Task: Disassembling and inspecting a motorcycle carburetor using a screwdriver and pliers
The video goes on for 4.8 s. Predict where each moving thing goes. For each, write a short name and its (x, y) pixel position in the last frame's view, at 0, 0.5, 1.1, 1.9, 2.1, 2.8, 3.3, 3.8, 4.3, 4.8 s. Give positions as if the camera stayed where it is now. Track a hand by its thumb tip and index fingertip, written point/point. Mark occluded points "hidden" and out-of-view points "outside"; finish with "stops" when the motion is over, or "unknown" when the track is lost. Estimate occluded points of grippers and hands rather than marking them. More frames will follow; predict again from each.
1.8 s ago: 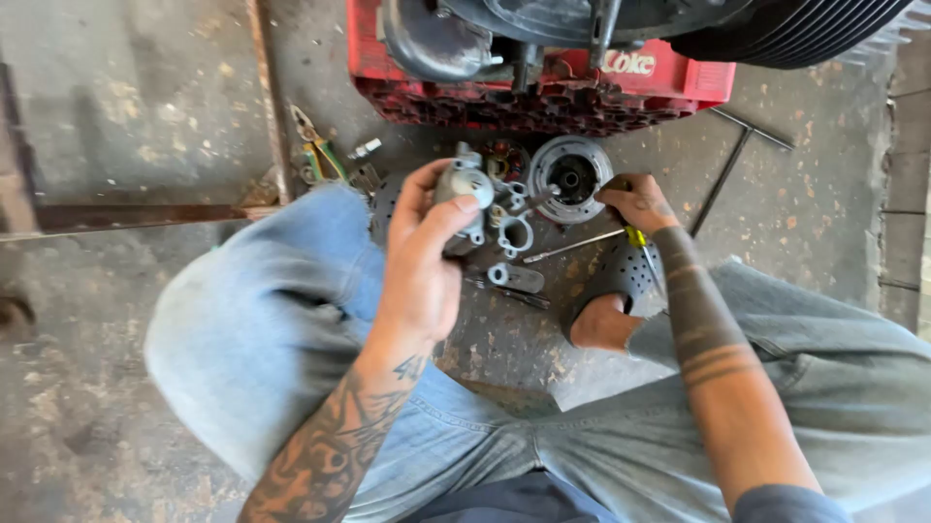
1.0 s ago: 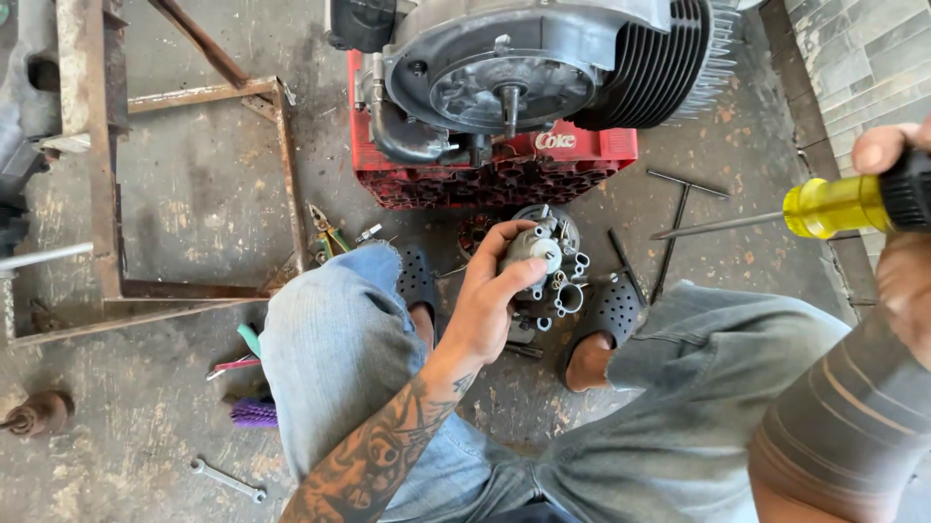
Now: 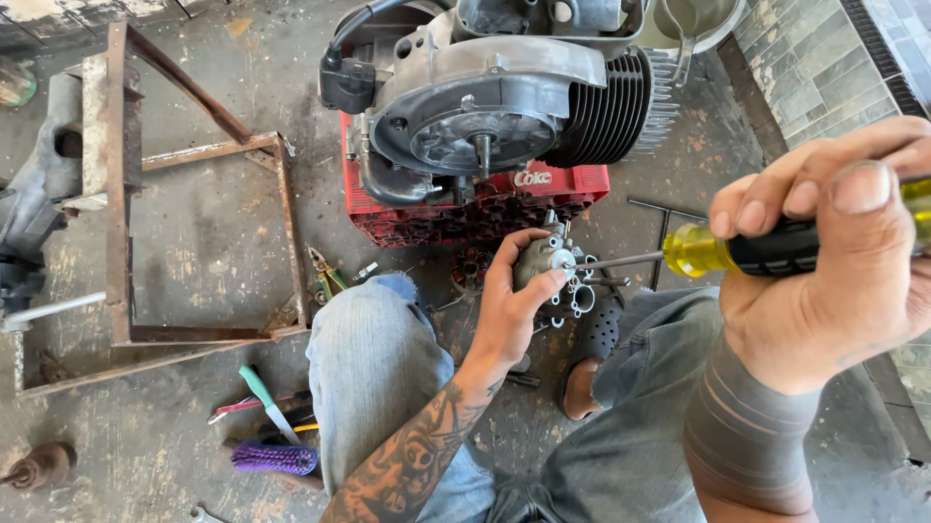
grey metal carburetor body: (569, 289) (570, 285) (558, 278) (548, 275) stops
yellow and black screwdriver: (727, 250) (732, 241) (691, 247) (682, 223) (689, 221) (664, 193) (616, 186) (631, 184) (626, 185) (633, 181)
round silver filter cap: (561, 263) (562, 261) (550, 252) (539, 250) (540, 253) (542, 254) (529, 254) stops
grey float chamber cover with white float: (541, 264) (543, 260) (530, 256) stops
left hand: (556, 280)/(549, 239) (556, 275)/(548, 236) (544, 267)/(536, 232) (535, 264)/(525, 233) (536, 268)/(524, 236) (535, 264)/(532, 239) (521, 259)/(524, 241) stops
right hand: (868, 174)/(877, 183) (886, 162)/(893, 165) (804, 189)/(839, 196) (797, 139)/(814, 156) (804, 138)/(818, 155) (740, 144)/(790, 110) (660, 147)/(720, 84) (655, 142)/(731, 94) (655, 152)/(719, 83) (707, 129)/(751, 71)

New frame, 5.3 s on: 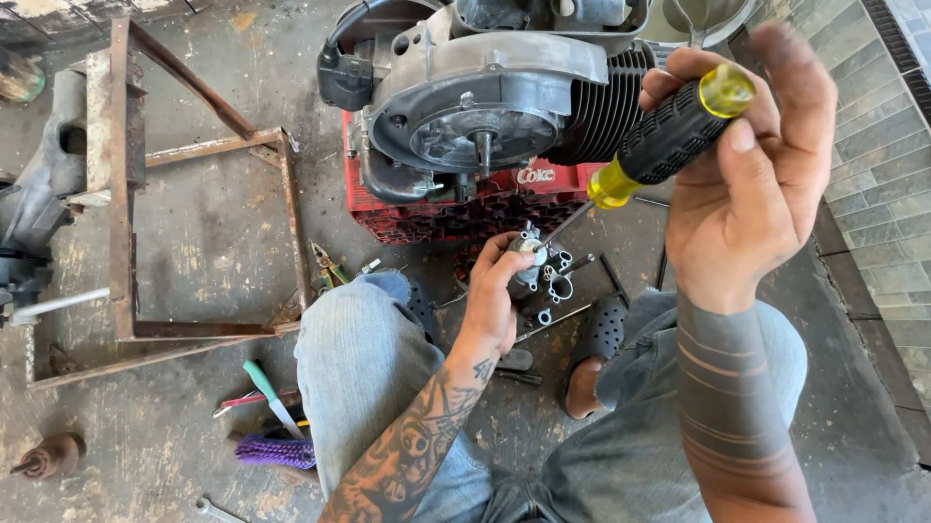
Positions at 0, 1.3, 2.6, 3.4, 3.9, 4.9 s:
yellow and black screwdriver: (627, 171) (635, 174) (635, 181) (636, 184) (636, 183) (647, 184)
right hand: (734, 132)/(772, 37) (751, 134)/(757, 61) (737, 135)/(751, 82) (746, 138)/(765, 88) (714, 134)/(770, 74) (766, 157)/(785, 78)

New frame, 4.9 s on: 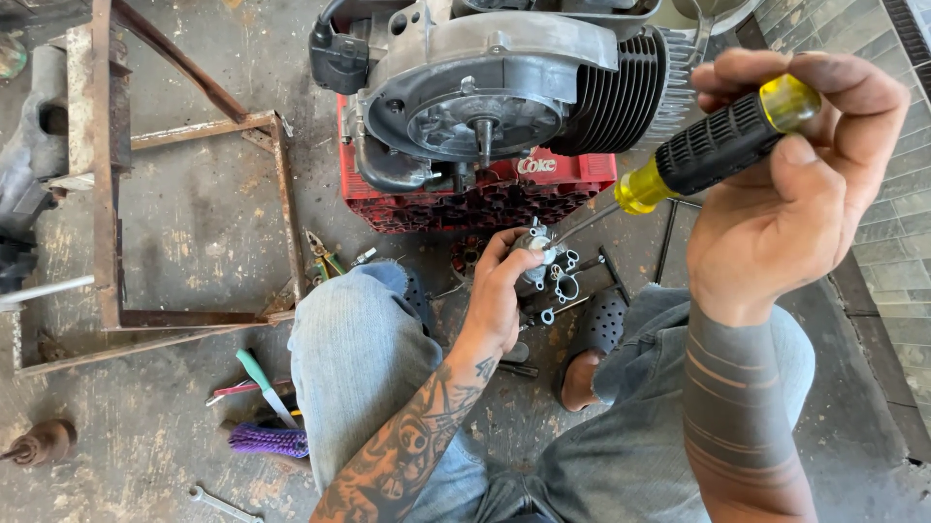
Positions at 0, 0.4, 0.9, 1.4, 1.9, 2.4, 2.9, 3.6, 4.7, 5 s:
yellow and black screwdriver: (663, 176) (670, 174) (657, 181) (657, 169) (803, 205) (600, 239) (592, 246) stops
left hand: (531, 258)/(536, 234) (530, 256)/(535, 233) (530, 256)/(535, 233) (532, 256)/(536, 233) (536, 260)/(535, 228) (547, 256)/(528, 222) stops
right hand: (793, 149)/(820, 62) (799, 151)/(845, 55) (760, 152)/(801, 79) (706, 131)/(806, 61) (888, 174)/(861, 148) (562, 245)/(571, 238) (560, 257)/(566, 240) (559, 258)/(562, 230) (562, 257)/(560, 237) (558, 251)/(567, 242)

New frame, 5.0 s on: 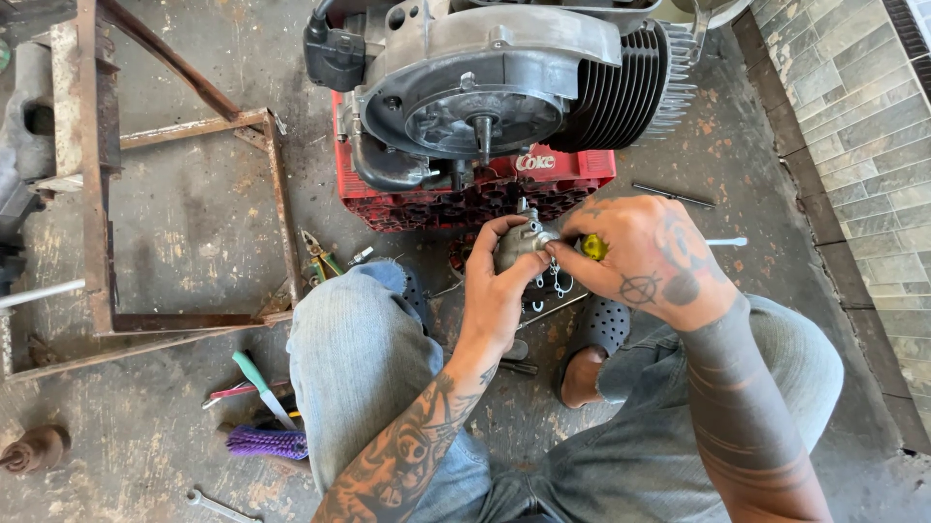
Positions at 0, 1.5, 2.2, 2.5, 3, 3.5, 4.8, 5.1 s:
grey metal carburetor body: (548, 270) (436, 277) (463, 277) (495, 293) (504, 317) (517, 309) (477, 283) (465, 285)
yellow and black screwdriver: (595, 247) (578, 258) (570, 221) (562, 250) (540, 297) (579, 262) (592, 297) (590, 297)
round silver filter cap: (543, 243) (416, 263) (452, 261) (482, 269) hidden hidden hidden (561, 264)
grey float chamber cover with white float: (518, 244) (410, 264) (438, 262) (471, 272) (486, 283) (503, 284) (457, 266) (444, 270)
left hand: (550, 256)/(533, 223) (416, 267)/(411, 242) (452, 267)/(446, 242) (472, 278)/(477, 251) (500, 294)/(499, 263) (490, 286)/(506, 262) (446, 266)/(460, 242) (434, 270)/(448, 244)
right hand: (557, 249)/(566, 240) (566, 264)/(568, 259) (545, 229)/(547, 222) (520, 271)/(507, 224) (516, 299)/(502, 258) (541, 284)/(528, 242) (558, 265)/(559, 262) (559, 263)/(561, 261)

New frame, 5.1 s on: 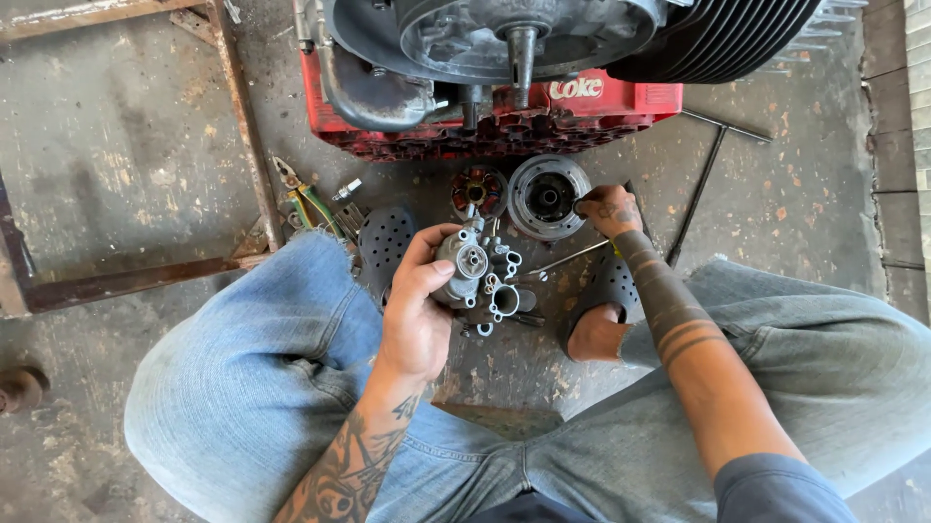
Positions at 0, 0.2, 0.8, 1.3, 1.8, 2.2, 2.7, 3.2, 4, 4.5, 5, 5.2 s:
grey metal carburetor body: (490, 285) (487, 285) (447, 269) (469, 277) (528, 317) (534, 361) (540, 409) (520, 305) (442, 262) (449, 270) stops
yellow and black screwdriver: (612, 247) (608, 251) (573, 255) (561, 272) (612, 250) (670, 356) (649, 397) (805, 341) (792, 261) (774, 258) (767, 275) (767, 277)
grey float chamber cover with white float: (464, 264) (460, 265) (418, 251) (439, 256) (489, 285) (522, 312) (574, 384) (676, 314) (677, 236) (660, 233) (656, 252) (656, 256)
left hand: (452, 269)/(468, 225) (446, 269)/(460, 227) (399, 254)/(413, 211) (419, 260)/(436, 207) (461, 290)/(497, 226) (487, 305)/(536, 284) (528, 339)/(567, 318) (514, 286)/(511, 254) (430, 262)/(426, 243) (428, 263)/(424, 267) (435, 279)/(432, 274) (433, 276)/(432, 272)
right hand: (581, 207)/(583, 203) (575, 216)/(576, 209) (521, 255)/(526, 249) (509, 242)/(515, 235) (625, 199)/(608, 174) (595, 364)/(577, 306) (587, 417)/(564, 362) (696, 332)/(702, 272) (695, 269)/(706, 206) (677, 264)/(691, 204) (669, 276)/(684, 224) (673, 285)/(683, 232)

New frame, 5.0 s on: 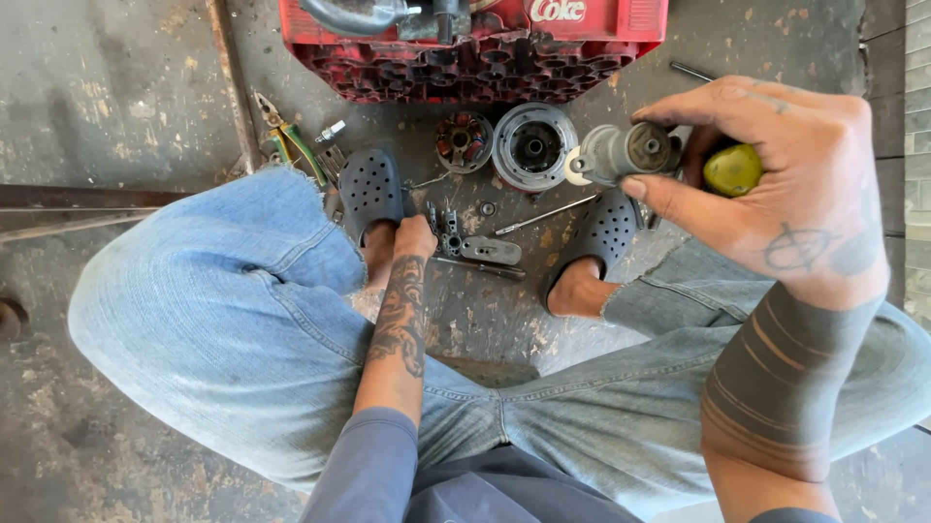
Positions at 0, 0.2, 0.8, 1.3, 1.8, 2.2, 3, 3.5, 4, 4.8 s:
yellow and black screwdriver: (732, 170) (732, 171) (676, 180) (702, 181) (678, 186) (689, 190) (595, 217) (590, 214) (589, 213) (597, 213)
grey float chamber cover with white float: (623, 154) (621, 155) (574, 166) (600, 164) (580, 172) (592, 177) (554, 216) (552, 211) (554, 211) (563, 213)
left hand: (426, 239)/(422, 236) (423, 236)/(422, 233) (442, 238)/(444, 231) (438, 241)/(434, 247) (440, 247)/(437, 250) (444, 240)/(445, 242) (449, 232)/(448, 237) (449, 237)/(446, 242) stops
right hand: (636, 181)/(650, 119) (639, 188)/(649, 125) (593, 192)/(596, 131) (617, 189)/(630, 126) (600, 195)/(606, 133) (613, 199)/(620, 139) (568, 235)/(560, 190) (565, 230)/(558, 184) (562, 229)/(567, 185) (575, 229)/(575, 186)

